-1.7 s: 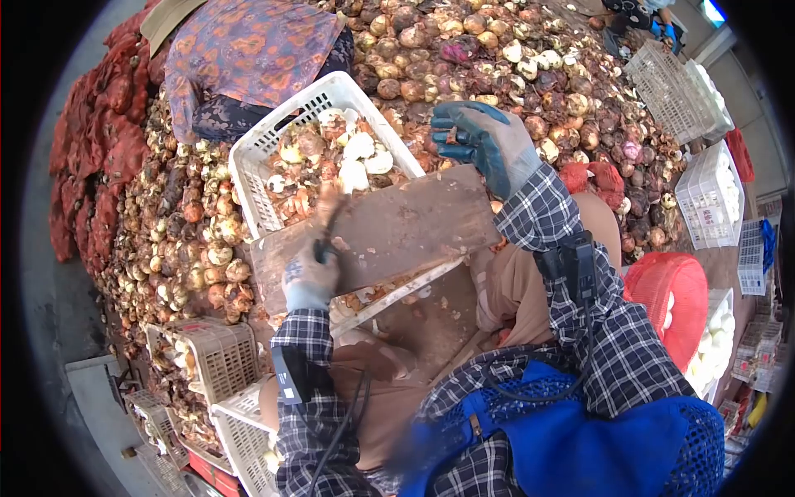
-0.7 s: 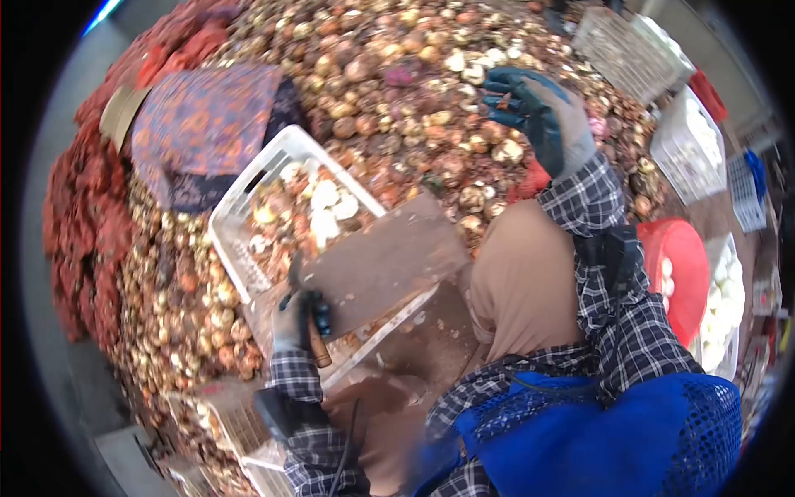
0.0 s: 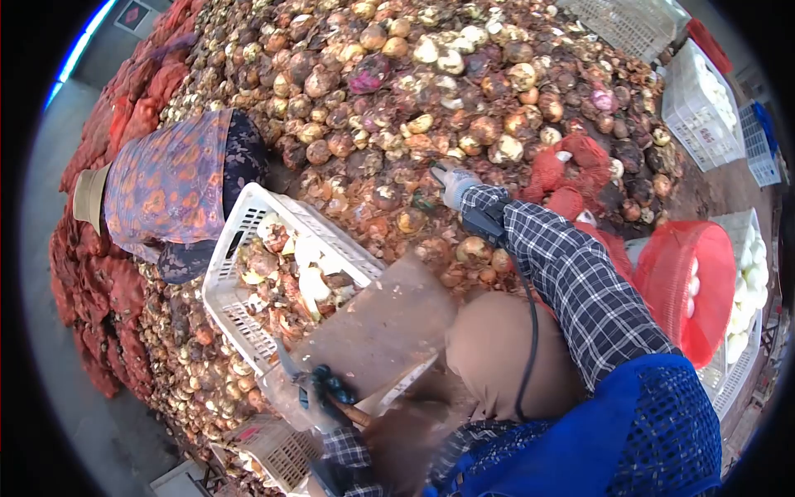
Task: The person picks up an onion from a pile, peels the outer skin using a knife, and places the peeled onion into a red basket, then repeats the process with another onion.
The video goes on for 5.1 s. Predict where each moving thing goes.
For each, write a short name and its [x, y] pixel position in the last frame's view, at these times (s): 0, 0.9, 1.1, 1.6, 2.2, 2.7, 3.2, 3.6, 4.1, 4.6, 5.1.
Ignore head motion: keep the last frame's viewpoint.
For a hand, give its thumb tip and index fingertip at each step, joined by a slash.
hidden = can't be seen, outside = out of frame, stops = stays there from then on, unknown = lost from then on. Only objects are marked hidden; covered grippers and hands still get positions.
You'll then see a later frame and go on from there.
knife with wooden handle: [311, 385] [311, 387] [310, 387] [322, 383] [299, 374] [370, 374] hidden hidden hidden [298, 382] [341, 355]
large onion: [437, 184] [443, 184] [440, 172] [365, 322] [364, 327] [352, 342] [345, 347] [351, 339] [350, 329] [349, 349] [340, 357]
left hand: [312, 376]/[321, 371] [312, 381]/[323, 377] [310, 381]/[320, 375] [356, 386]/[331, 375] [316, 375]/[308, 369] [392, 384]/[360, 374] [380, 377]/[361, 377] [385, 371]/[365, 372] [388, 371]/[372, 367] [309, 387]/[305, 382] [349, 363]/[338, 353]
right hand: [443, 192]/[435, 167] [435, 180]/[436, 170] [445, 142]/[428, 146] [334, 326]/[344, 291] [337, 314]/[350, 285] [332, 321]/[333, 306] [330, 331]/[330, 312] [325, 318]/[328, 301] [318, 309]/[325, 298] [322, 343]/[311, 314] [334, 356]/[320, 327]

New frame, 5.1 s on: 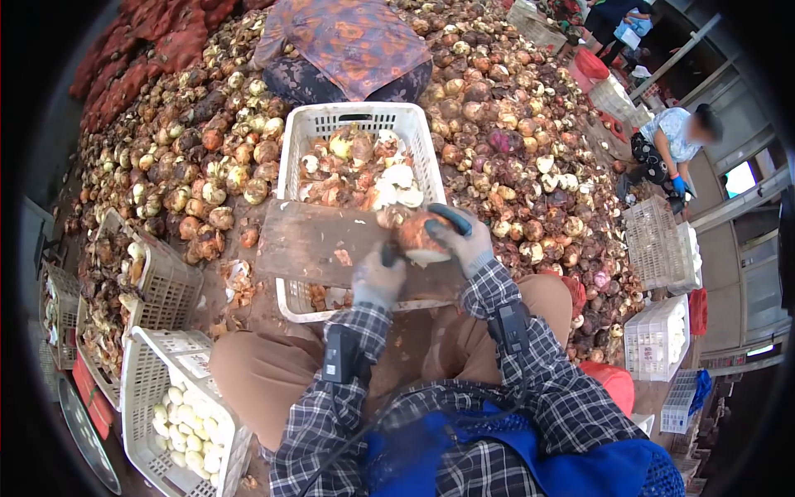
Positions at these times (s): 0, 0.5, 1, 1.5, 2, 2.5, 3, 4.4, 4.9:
knife with wooden handle: [391, 246] [392, 290] [417, 284] [409, 271] [401, 258] [393, 246] [367, 232] [360, 246] [387, 299]
large onion: [425, 237] [425, 253] [421, 252] [411, 252] [420, 246] [422, 241] [435, 257] [431, 241] [421, 259]
left hand: [394, 256]/[385, 244] [398, 293]/[387, 286] [420, 306]/[400, 276] [415, 299]/[395, 285] [413, 293]/[396, 280] [396, 273]/[382, 267] [380, 244]/[371, 240] [373, 262]/[375, 251] [384, 318]/[389, 309]
right hand: [431, 230]/[433, 208] [438, 231]/[431, 214] [442, 229]/[435, 215] [424, 238]/[423, 217] [431, 219]/[427, 212] [419, 210]/[417, 209] [443, 259]/[453, 225] [437, 256]/[430, 208] [415, 280]/[423, 234]

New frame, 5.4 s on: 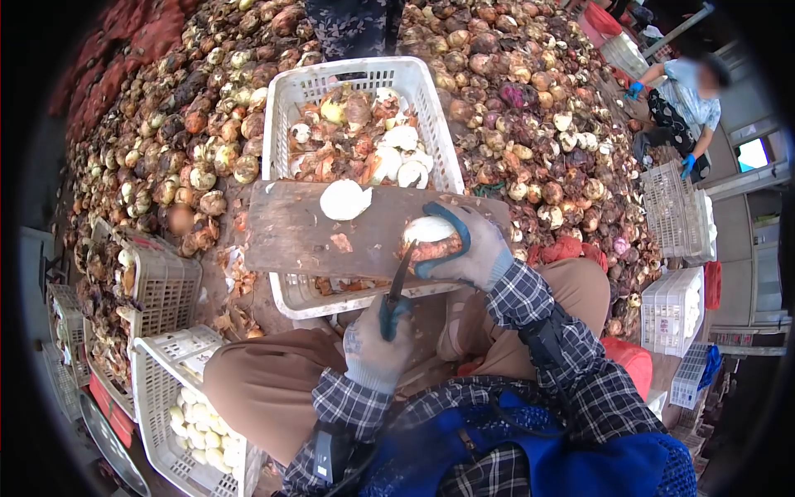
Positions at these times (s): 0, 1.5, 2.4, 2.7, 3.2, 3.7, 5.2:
knife with wooden handle: [395, 292] [370, 291] [382, 269] [424, 261] [395, 249] [364, 239] [334, 243]
large onion: [431, 244] [439, 227] [458, 204] [455, 206] [453, 211] [445, 223] [423, 242]
left hand: [394, 310]/[399, 304] [383, 307]/[381, 295] [390, 285]/[384, 243] [402, 292]/[404, 236] [385, 278]/[376, 224] [369, 266]/[364, 233] [363, 237]/[358, 227]
right hand: [427, 273]/[433, 213] [454, 210]/[441, 198] [503, 178]/[454, 166] [501, 181]/[450, 169] [485, 192]/[448, 182] [455, 233]/[445, 190] [453, 263]/[423, 205]

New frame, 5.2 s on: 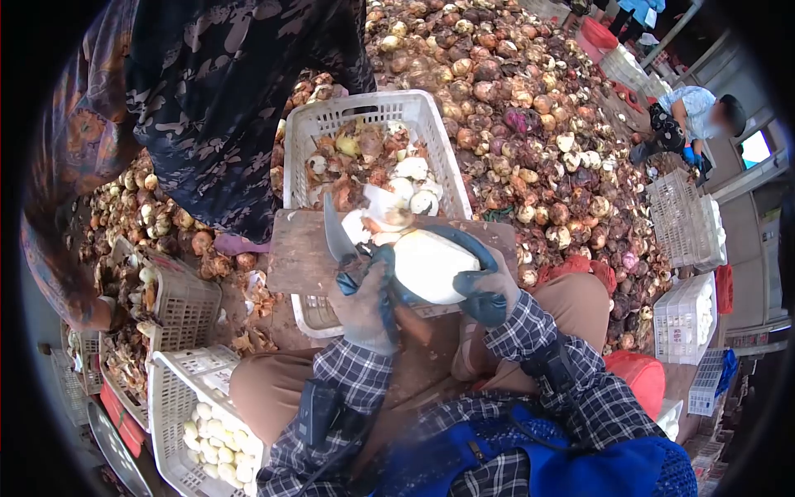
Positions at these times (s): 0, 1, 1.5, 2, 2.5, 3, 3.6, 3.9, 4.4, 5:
knife with wooden handle: [354, 267] [388, 282] [375, 295] [384, 312] [388, 281] [406, 282] [382, 267] [376, 258] [417, 291] [404, 292]
large onion: [434, 265] [465, 256] [468, 259] [411, 264] [457, 254] [458, 250] [449, 263] [467, 257] [480, 251] [486, 271]
left hand: [380, 261]/[375, 252] [392, 305]/[395, 294] [373, 266]/[394, 268] [363, 264]/[380, 251] [393, 285]/[389, 253] [406, 305]/[393, 261] [393, 282]/[385, 261] [385, 278]/[374, 259] [412, 313]/[411, 271] [406, 310]/[398, 266]
right hand: [460, 282]/[433, 232] [492, 280]/[460, 218] [524, 256]/[456, 223] [435, 292]/[438, 233] [474, 246]/[455, 225] [474, 243]/[457, 223] [463, 285]/[445, 224] [513, 244]/[448, 221] [527, 279]/[463, 198] [497, 307]/[471, 197]

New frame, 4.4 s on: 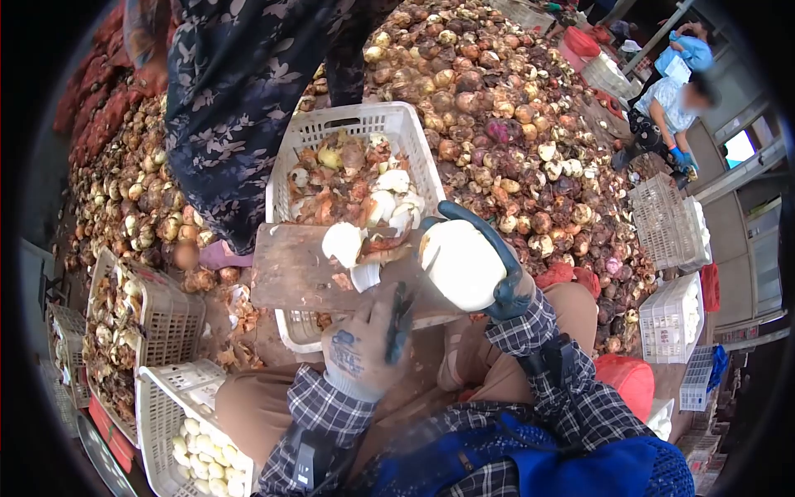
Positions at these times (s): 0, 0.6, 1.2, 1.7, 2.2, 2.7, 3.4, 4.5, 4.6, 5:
knife with wooden handle: [400, 304] [387, 306] [370, 274] [368, 293] [367, 272] [373, 269] [398, 259] [431, 267] [412, 279] [410, 278]
large onion: [462, 263] [469, 283] [672, 285] [621, 399] hidden hidden hidden hidden hidden hidden
small onion: hidden hidden hidden [518, 287] [518, 287] [518, 287] [522, 273] [482, 261] [463, 275] [455, 285]
left hand: [396, 326]/[394, 285] [389, 324]/[380, 279] [372, 288]/[374, 276] [382, 281]/[378, 283] [390, 251]/[384, 252] [389, 249]/[385, 257] [411, 246]/[402, 251] [459, 283]/[450, 270] [436, 292]/[430, 288] [423, 289]/[421, 286]
right hand: [510, 291]/[444, 210] [481, 319]/[453, 210] [691, 296]/[676, 259] [653, 383]/[651, 390] [537, 317]/[544, 297] [536, 342]/[537, 334] [516, 280]/[526, 272] [489, 236]/[464, 235] [475, 252]/[455, 248] [455, 311]/[459, 255]

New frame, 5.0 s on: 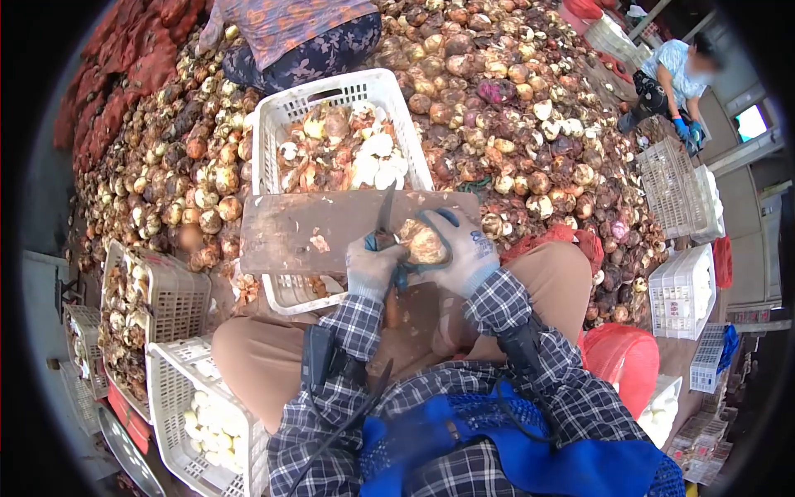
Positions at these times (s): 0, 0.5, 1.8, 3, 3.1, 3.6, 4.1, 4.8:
knife with wooden handle: [383, 236] [399, 255] [411, 262] [378, 250] [363, 238] [339, 236] [394, 267] [391, 262]
small onion: [422, 241] [423, 229] [433, 231] [424, 238] [416, 239] [411, 242] [411, 235] [404, 237]
left hand: [396, 246]/[395, 244] [402, 270]/[391, 246] [417, 283]/[405, 257] [387, 275]/[373, 266] [380, 268]/[364, 259] [349, 252]/[336, 248] [401, 284]/[384, 262] [396, 282]/[378, 269]
right hand: [426, 268]/[428, 211] [424, 250]/[438, 201] [430, 252]/[444, 200] [424, 250]/[447, 213] [411, 258]/[436, 213] [415, 268]/[413, 207] [415, 259]/[427, 199] [408, 258]/[416, 202]

